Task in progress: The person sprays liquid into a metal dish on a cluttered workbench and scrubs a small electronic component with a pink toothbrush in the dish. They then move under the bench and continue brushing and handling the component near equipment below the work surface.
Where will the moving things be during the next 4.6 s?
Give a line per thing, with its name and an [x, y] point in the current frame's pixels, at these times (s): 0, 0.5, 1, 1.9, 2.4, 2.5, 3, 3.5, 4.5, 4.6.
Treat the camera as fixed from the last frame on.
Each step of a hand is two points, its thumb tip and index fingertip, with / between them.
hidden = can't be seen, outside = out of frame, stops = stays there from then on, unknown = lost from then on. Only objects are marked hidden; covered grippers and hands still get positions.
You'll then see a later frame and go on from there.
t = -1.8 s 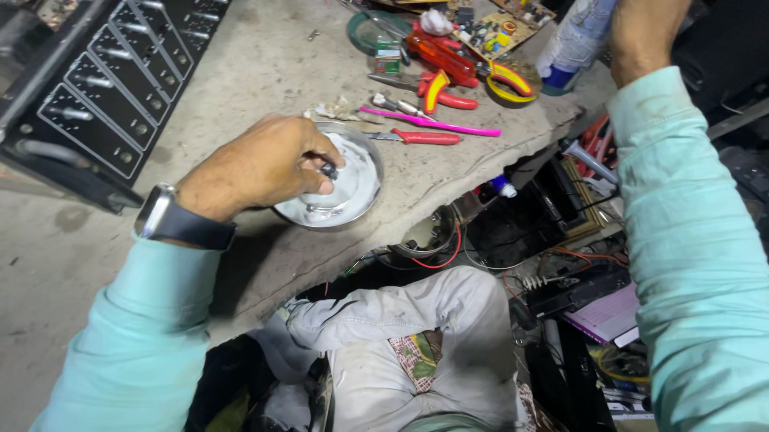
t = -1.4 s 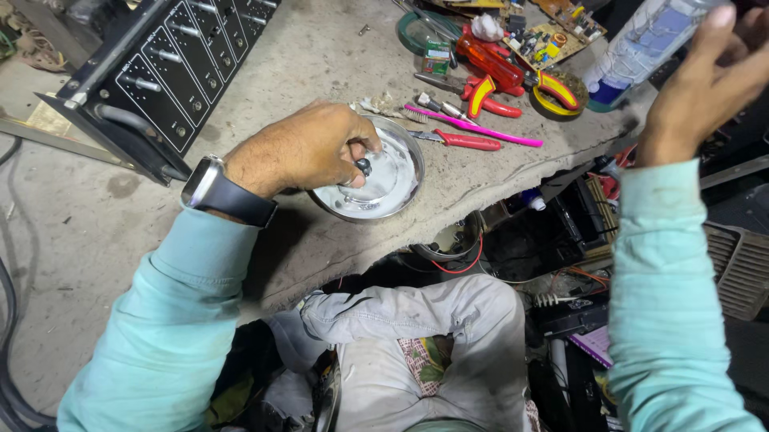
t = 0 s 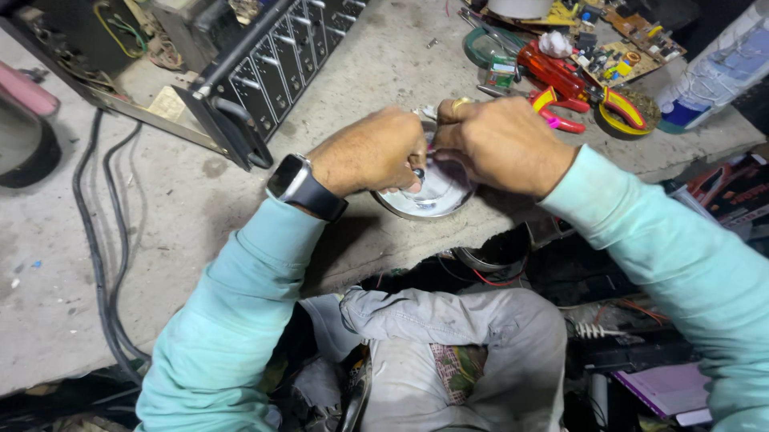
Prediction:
pink toothbrush: [493, 136] [479, 183] [481, 186] [486, 188] [497, 196] [481, 185] [520, 192] [491, 155] [492, 177] [521, 180]
small black electronic component: [418, 174] [399, 186] hidden hidden hidden hidden [417, 185] [413, 196] [418, 191] [420, 188]
left hand: [405, 188]/[400, 174] [395, 196]/[402, 178] [403, 194]/[410, 177] [405, 188]/[411, 179] [407, 194]/[413, 183] [405, 194]/[407, 183] [401, 192]/[402, 182] [398, 199]/[423, 187] [403, 189]/[417, 183] [407, 191]/[415, 185]
right hand: [447, 157]/[439, 147] [457, 201]/[438, 185] [453, 200]/[437, 184] [451, 201]/[440, 185] [459, 203]/[445, 188] [456, 200]/[442, 184] [489, 205]/[475, 186] [449, 164]/[437, 150] [467, 194]/[459, 180] [477, 197]/[471, 181]

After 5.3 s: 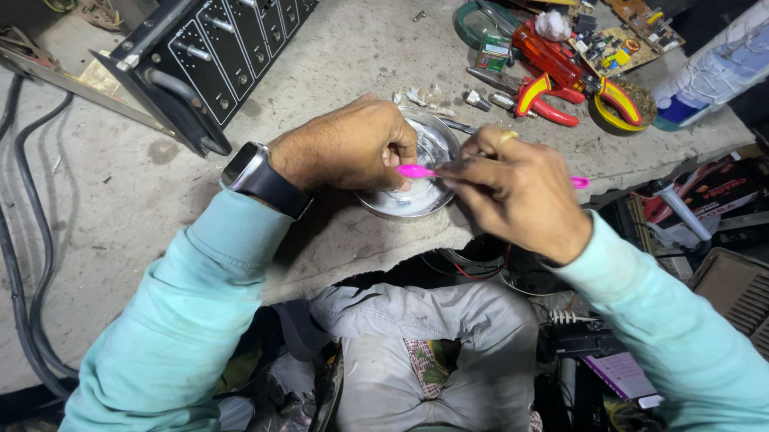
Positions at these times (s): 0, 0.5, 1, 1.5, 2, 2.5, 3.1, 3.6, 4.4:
pink toothbrush: [488, 176] [496, 176] [492, 181] [492, 186] [489, 185] [520, 147] [445, 169] [462, 156] [463, 166]
small black electronic component: [401, 175] hidden hidden hidden hidden [394, 171] [372, 147] [395, 172] hidden
left hand: [399, 187]/[404, 167] [398, 183]/[398, 171] [394, 181]/[392, 169] [393, 185]/[390, 168] [391, 184]/[391, 169] [383, 176]/[384, 161] [363, 160]/[363, 151] [382, 182]/[385, 165] [380, 184]/[378, 160]
right hand: [464, 187]/[455, 169] [453, 183]/[446, 169] [443, 181]/[444, 168] [433, 187]/[435, 178] [432, 186]/[432, 174] [471, 154]/[477, 136] [416, 195]/[409, 184] [426, 175]/[427, 164] [427, 178]/[428, 166]

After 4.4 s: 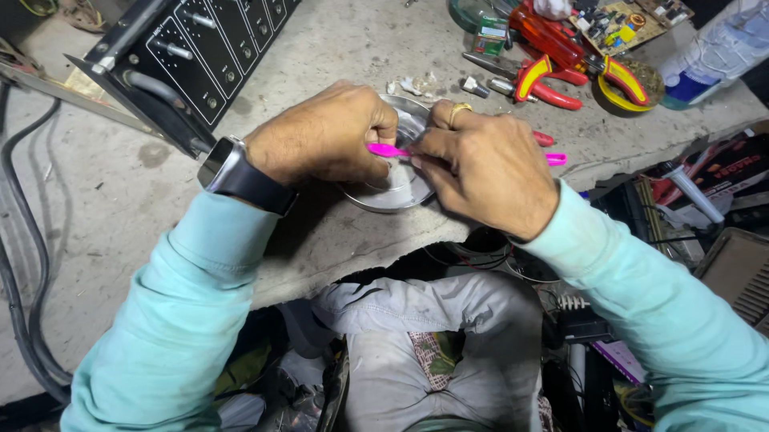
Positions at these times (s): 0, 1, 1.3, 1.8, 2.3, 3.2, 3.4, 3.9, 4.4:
pink toothbrush: [463, 154] [462, 154] [459, 149] [463, 162] [481, 164] [469, 129] [461, 131] [464, 134] [456, 129]
small black electronic component: hidden hidden hidden hidden [380, 157] [394, 158] [394, 160] stops
left hand: [378, 176]/[375, 151] [377, 180]/[363, 154] [375, 183]/[364, 156] [377, 180]/[365, 155] [372, 173]/[365, 153] [383, 163]/[396, 153] [384, 163]/[396, 157] [388, 160]/[374, 158] [383, 162]/[387, 153]
right hand: [426, 168]/[427, 155] [423, 171]/[419, 158] [426, 168]/[426, 156] [413, 172]/[411, 157] [432, 171]/[437, 156] [425, 162]/[425, 147] [430, 154]/[427, 141] [440, 157]/[446, 142] [435, 154]/[437, 140]

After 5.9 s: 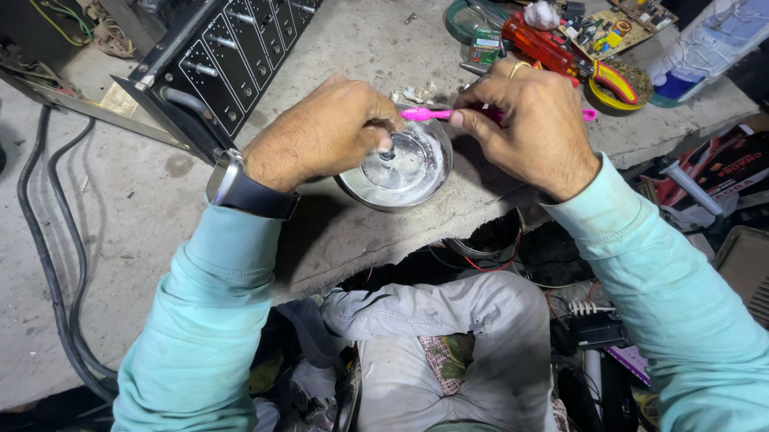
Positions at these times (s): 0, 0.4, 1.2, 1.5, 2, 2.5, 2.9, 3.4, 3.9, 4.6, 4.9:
pink toothbrush: [493, 115] [482, 123] [411, 138] [415, 133] [433, 126] [439, 122] [442, 120] [435, 122] [447, 118] stops
small black electronic component: [387, 152] [383, 111] [396, 127] [449, 161] [538, 218] hidden hidden hidden hidden [509, 217] [390, 140]
left hand: [385, 146]/[395, 131] [386, 122]/[384, 104] [399, 114]/[391, 110] [384, 109]/[377, 108] [390, 112]/[376, 116] [399, 118]/[385, 119] [400, 114]/[386, 112] [399, 116]/[382, 118] [393, 120]/[365, 119] [394, 139]/[394, 135] [372, 150]/[385, 133]
right hand: [454, 122]/[465, 102] [449, 130]/[452, 114] [398, 132]/[400, 101] unknown

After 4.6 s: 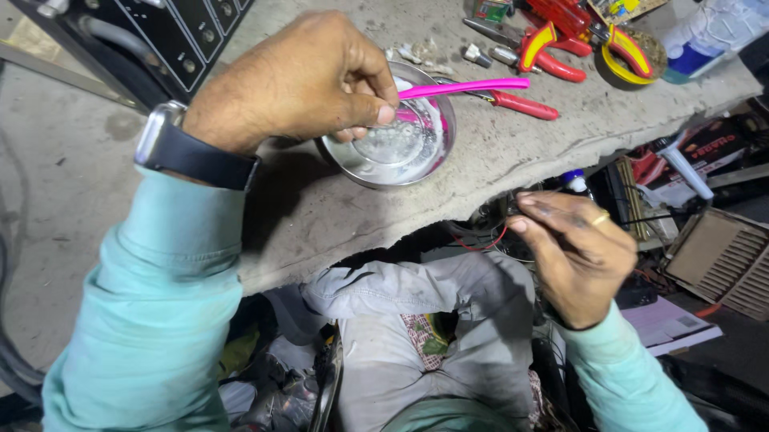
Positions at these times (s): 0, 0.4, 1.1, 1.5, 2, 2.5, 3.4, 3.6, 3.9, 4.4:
pink toothbrush: [452, 88] [454, 93] [502, 71] [442, 118] [447, 131] [459, 139] [427, 131] [435, 134] [432, 130] [438, 139]
small black electronic component: [512, 205] [385, 112] [384, 131] [383, 130] [382, 129] [381, 128] hidden hidden hidden hidden
left hand: [390, 111]/[389, 106] [362, 123]/[378, 104] [380, 148]/[386, 119] [386, 147]/[387, 125] [380, 139]/[377, 127] [377, 137]/[373, 117] [366, 140]/[360, 129] stops
right hand: [512, 218]/[525, 204] [399, 135]/[411, 89] [520, 85]/[526, 75] [458, 126]/[482, 107] [452, 136]/[477, 126] [452, 140]/[480, 130] [438, 150]/[455, 136] stops

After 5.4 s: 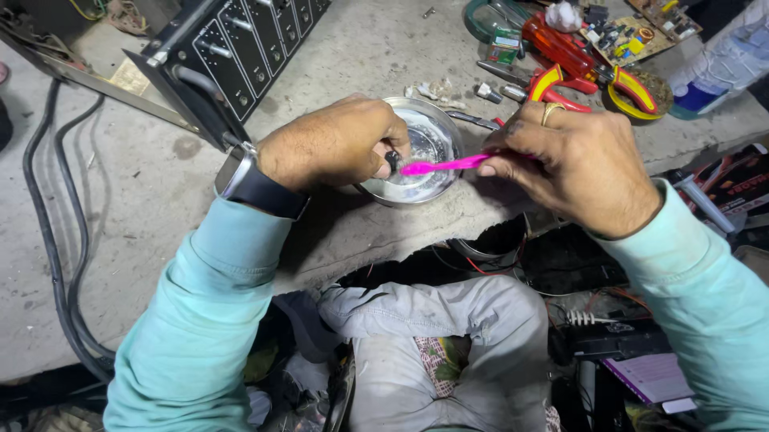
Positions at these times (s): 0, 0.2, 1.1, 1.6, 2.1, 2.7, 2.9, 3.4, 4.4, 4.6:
pink toothbrush: [483, 160] [463, 148] [450, 149] [461, 149] [470, 145] [460, 154] [453, 161] [468, 162] [449, 156] [450, 153]
small black electronic component: [392, 160] [395, 167] [402, 171] [405, 172] [412, 164] [407, 162] [405, 161] [400, 159] [395, 164] hidden
left hand: [384, 168]/[396, 152] [392, 160]/[400, 154] [391, 154]/[409, 151] [398, 159]/[410, 154] [393, 160]/[421, 149] [388, 160]/[434, 151] [384, 157]/[432, 154] [414, 149]/[420, 127] [410, 155]/[417, 144] [405, 156]/[413, 146]
right hand: [494, 175]/[508, 153] [460, 161]/[471, 138] [446, 161]/[463, 146] [456, 159]/[477, 144] [454, 151]/[473, 138] [449, 161]/[468, 148] [461, 163]/[481, 151] [477, 172]/[492, 156] [461, 154]/[484, 142] [460, 155]/[478, 143]

